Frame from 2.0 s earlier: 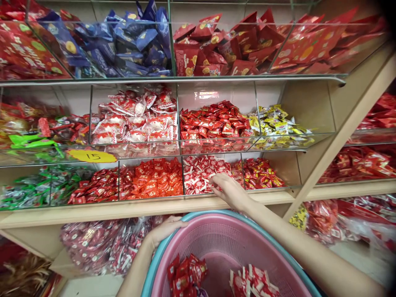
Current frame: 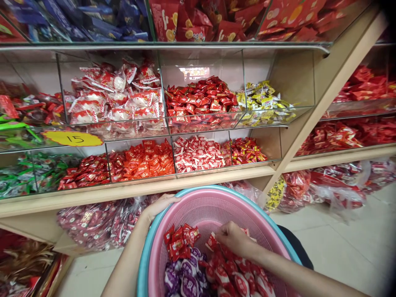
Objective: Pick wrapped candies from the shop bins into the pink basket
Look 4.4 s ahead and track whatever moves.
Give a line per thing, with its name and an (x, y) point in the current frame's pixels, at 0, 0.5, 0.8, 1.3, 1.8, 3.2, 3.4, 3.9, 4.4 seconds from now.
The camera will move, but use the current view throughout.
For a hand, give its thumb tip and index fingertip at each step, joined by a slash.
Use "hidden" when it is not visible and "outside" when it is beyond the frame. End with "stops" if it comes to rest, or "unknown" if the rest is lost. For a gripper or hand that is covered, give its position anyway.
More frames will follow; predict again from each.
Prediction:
right hand: (220, 237)/(229, 241) (215, 204)/(217, 212) (190, 167)/(187, 168) (186, 166)/(185, 170) (216, 197)/(218, 202) (212, 177)/(210, 180) (199, 157)/(196, 156) (194, 158)/(192, 156) (196, 153)/(195, 156)

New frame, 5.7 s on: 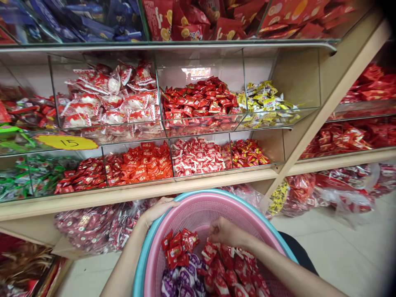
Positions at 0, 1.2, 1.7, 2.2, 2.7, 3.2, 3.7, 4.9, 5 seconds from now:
red and white wrapped candy: hidden hidden hidden hidden hidden hidden hidden (212, 175) (217, 191)
right hand: (213, 239)/(211, 242) (234, 240)/(235, 238) (207, 164)/(207, 164) (203, 156)/(201, 156) (225, 191)/(230, 196) (245, 233)/(239, 240) (235, 223)/(230, 226) (218, 171)/(218, 178) (223, 186)/(223, 192)

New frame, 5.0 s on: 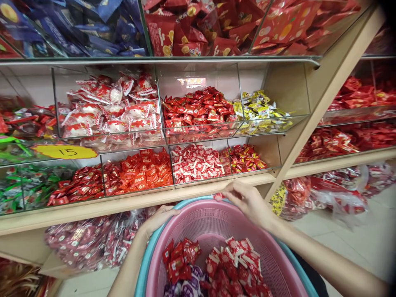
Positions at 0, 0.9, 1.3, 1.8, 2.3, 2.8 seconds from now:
right hand: (225, 192)/(225, 198) (237, 234)/(239, 238) (208, 172)/(207, 172) (201, 168)/(201, 164) (227, 204)/(224, 201) (248, 228)/(238, 229)

